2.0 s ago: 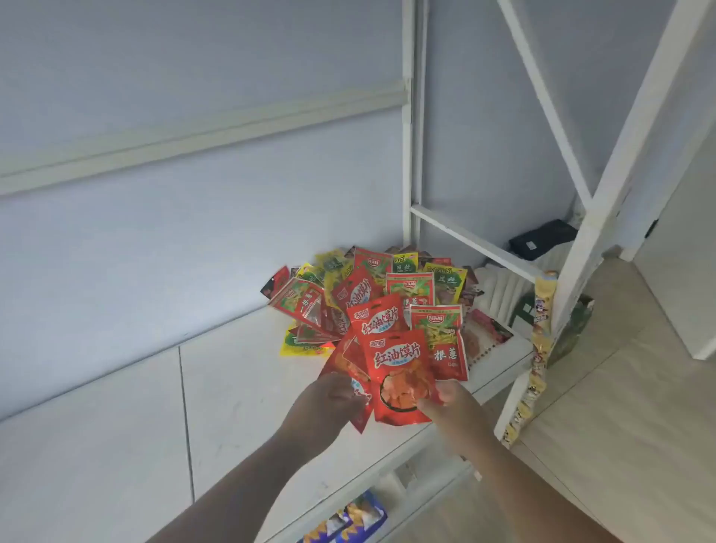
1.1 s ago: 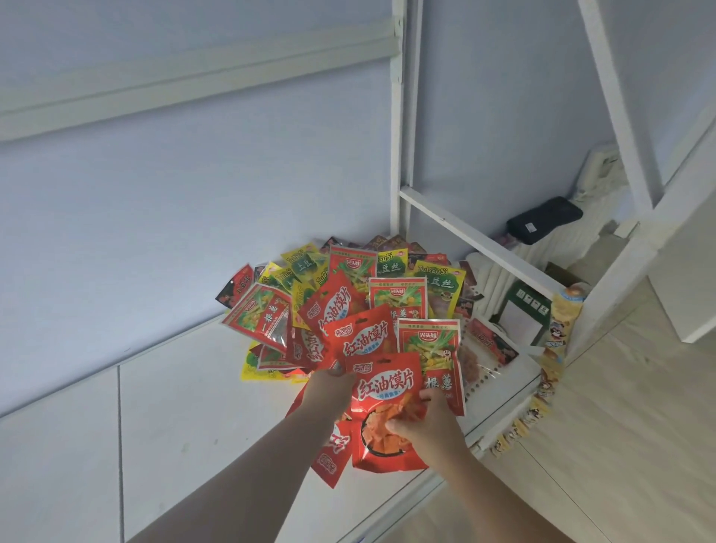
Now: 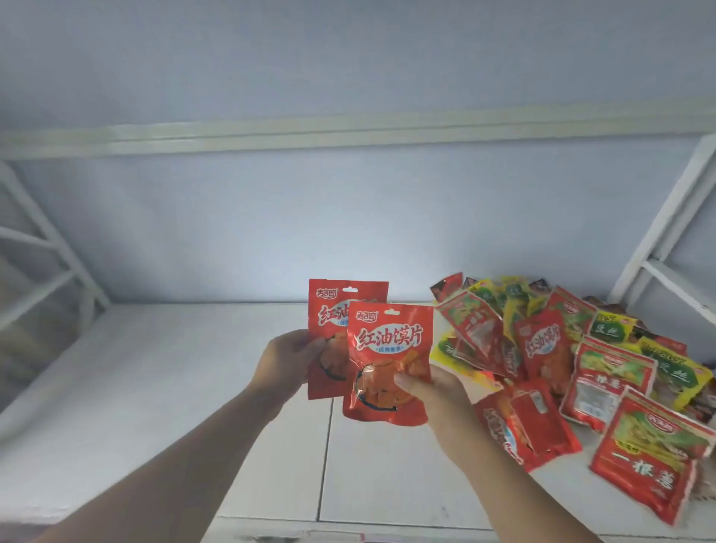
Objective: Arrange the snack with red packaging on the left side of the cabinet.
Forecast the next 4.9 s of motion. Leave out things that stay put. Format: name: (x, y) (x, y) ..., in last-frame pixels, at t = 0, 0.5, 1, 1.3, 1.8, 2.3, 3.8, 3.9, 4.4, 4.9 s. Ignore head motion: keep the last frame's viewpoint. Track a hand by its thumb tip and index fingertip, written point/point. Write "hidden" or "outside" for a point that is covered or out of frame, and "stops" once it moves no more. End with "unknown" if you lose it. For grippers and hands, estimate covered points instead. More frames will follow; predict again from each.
red 红油馍片 snack packet: (387, 363) (192, 395) (162, 360) (150, 354) (129, 336) (124, 333) hidden hidden hidden hidden
red 红油馍片 snack packet: (339, 336) (131, 371) (114, 339) (112, 324) (131, 296) (130, 293) hidden hidden hidden hidden
red 红油馍片 snack packet with barcode: (527, 424) (527, 424) (527, 424) (527, 424) (527, 424) (527, 424) (527, 424) (527, 424) (527, 424) (510, 427)
left hand: (321, 342)/(330, 344) (111, 384)/(120, 394) (96, 344)/(107, 350) (92, 326)/(101, 328) (102, 304)/(109, 308) (103, 302)/(108, 314) (384, 397)/(389, 392) (407, 406)/(412, 400) (498, 371)/(481, 383) (502, 354)/(496, 352)
right hand: (392, 375)/(392, 367) (184, 399)/(192, 397) (157, 360)/(165, 364) (149, 350)/(154, 354) (130, 334)/(135, 335) (131, 324)/(130, 332) (412, 427)/(428, 427) (438, 444)/(453, 443) (521, 440)/(542, 437) (531, 423)/(518, 384)

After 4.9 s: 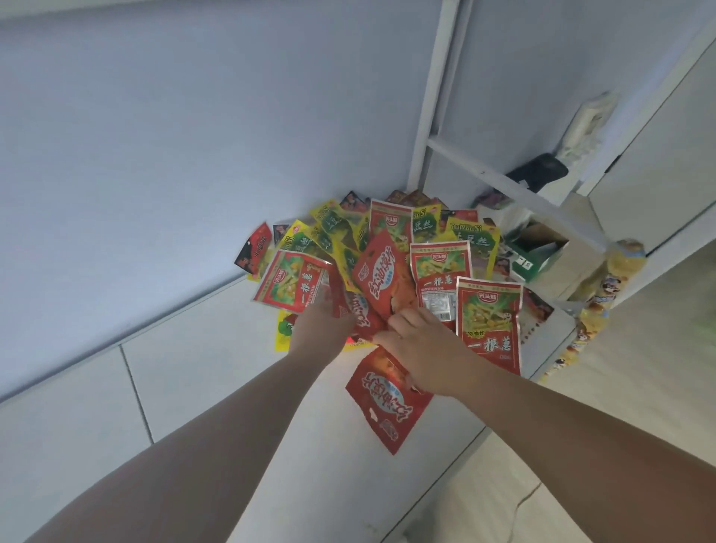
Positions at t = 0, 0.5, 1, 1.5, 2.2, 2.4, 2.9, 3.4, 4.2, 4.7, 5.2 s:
red 红油馍片 snack packet with barcode: (392, 392) (385, 351) (281, 380) outside outside outside outside outside outside outside outside
red 红油馍片 snack packet: (356, 309) (312, 285) (170, 388) outside outside outside outside outside outside outside outside
left hand: (352, 313)/(343, 310) (293, 299)/(300, 301) (109, 362)/(132, 372) outside outside outside outside outside outside outside outside
right hand: (406, 368)/(378, 335) (394, 358)/(391, 331) (290, 381)/(284, 370) outside outside outside outside outside outside outside outside

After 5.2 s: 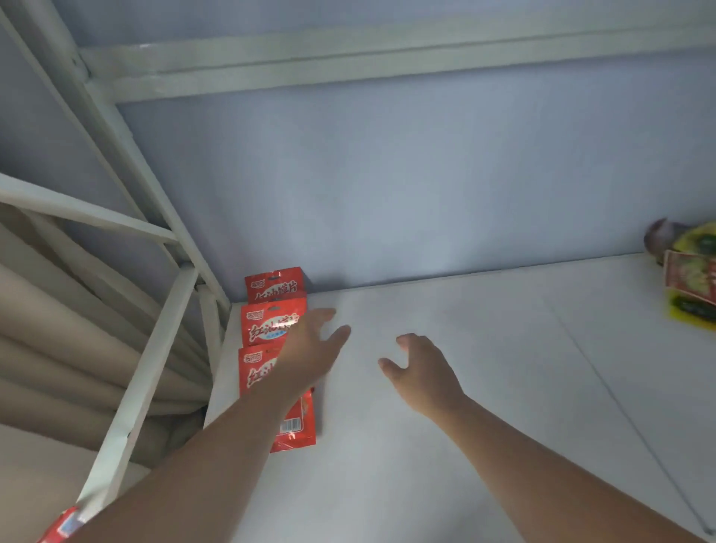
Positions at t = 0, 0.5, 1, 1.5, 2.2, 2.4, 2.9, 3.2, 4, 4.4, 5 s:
red and green 一根葱 snack packet: hidden outside outside outside outside outside outside outside outside outside (529, 378)
red and green 一根葱 snack packet: hidden outside outside outside outside outside outside outside outside (699, 328) (486, 361)
left hand: (347, 324)/(335, 310) (629, 376)/(607, 353) outside outside outside outside outside outside outside (673, 330)/(667, 344) (459, 362)/(465, 377)
right hand: (383, 356)/(399, 336) (678, 397)/(677, 377) outside outside outside outside outside outside outside (710, 327)/(694, 327) (508, 365)/(505, 369)

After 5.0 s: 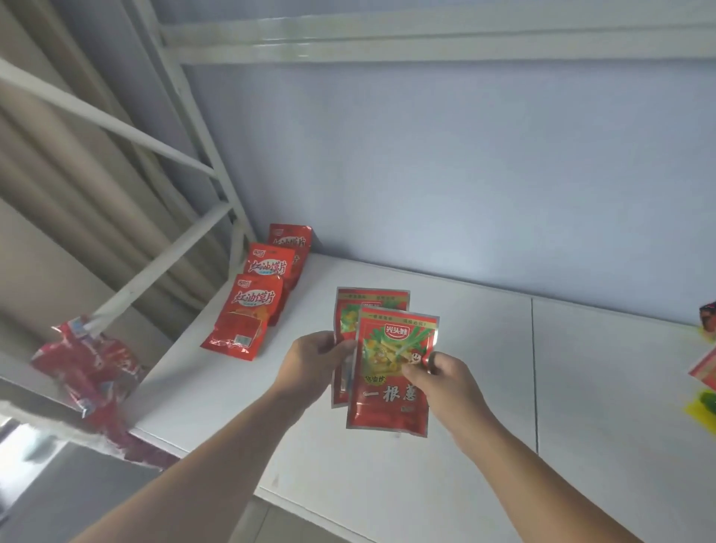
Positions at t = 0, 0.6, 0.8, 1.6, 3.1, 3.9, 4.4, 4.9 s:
red and green 一根葱 snack packet: (393, 371) (353, 306) (342, 294) (332, 282) (337, 273) stops
red and green 一根葱 snack packet: (361, 339) (352, 270) (352, 254) (346, 245) stops
left hand: (354, 337)/(356, 352) (329, 268)/(336, 283) (325, 254)/(333, 266) (325, 253)/(329, 250) (604, 500)/(611, 483) outside outside outside
right hand: (403, 361)/(404, 365) (360, 304)/(366, 308) (348, 289)/(353, 294) (343, 272)/(350, 277) outside outside outside outside

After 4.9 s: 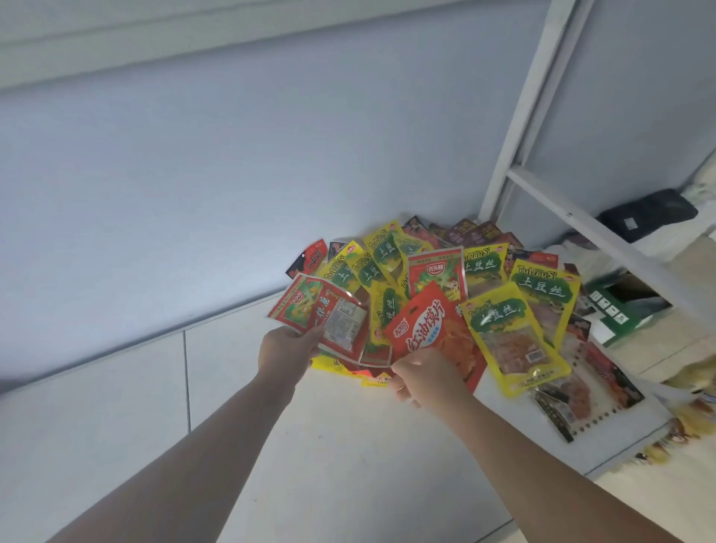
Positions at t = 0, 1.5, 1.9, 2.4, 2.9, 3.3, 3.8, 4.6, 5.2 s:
red and green 一根葱 snack packet: (322, 315) outside outside outside outside outside outside outside outside
red and green 一根葱 snack packet: (369, 356) (123, 542) outside outside outside outside outside outside outside
left hand: (321, 328)/(316, 344) outside outside outside outside outside outside outside outside
right hand: (403, 369)/(397, 379) (63, 514)/(78, 518) outside outside outside outside outside outside outside

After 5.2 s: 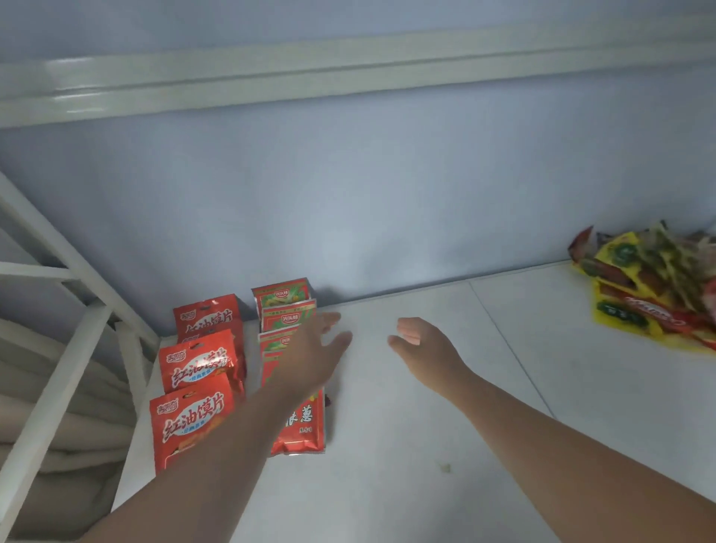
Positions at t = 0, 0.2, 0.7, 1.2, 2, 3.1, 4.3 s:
red 红油馍片 snack packet: outside outside outside outside outside (665, 293) (375, 475)
red 红油馍片 snack packet: (654, 312) (654, 312) (654, 312) (654, 312) (656, 305) (614, 311) outside
left hand: (348, 332)/(339, 317) (412, 337)/(403, 323) (649, 358)/(632, 344) (694, 348)/(678, 336) (659, 305)/(656, 306) (604, 285)/(616, 295) outside
right hand: (391, 336)/(397, 322) (458, 338)/(463, 323) (710, 370)/(697, 356) outside outside (690, 286)/(671, 290) (406, 439)/(399, 456)

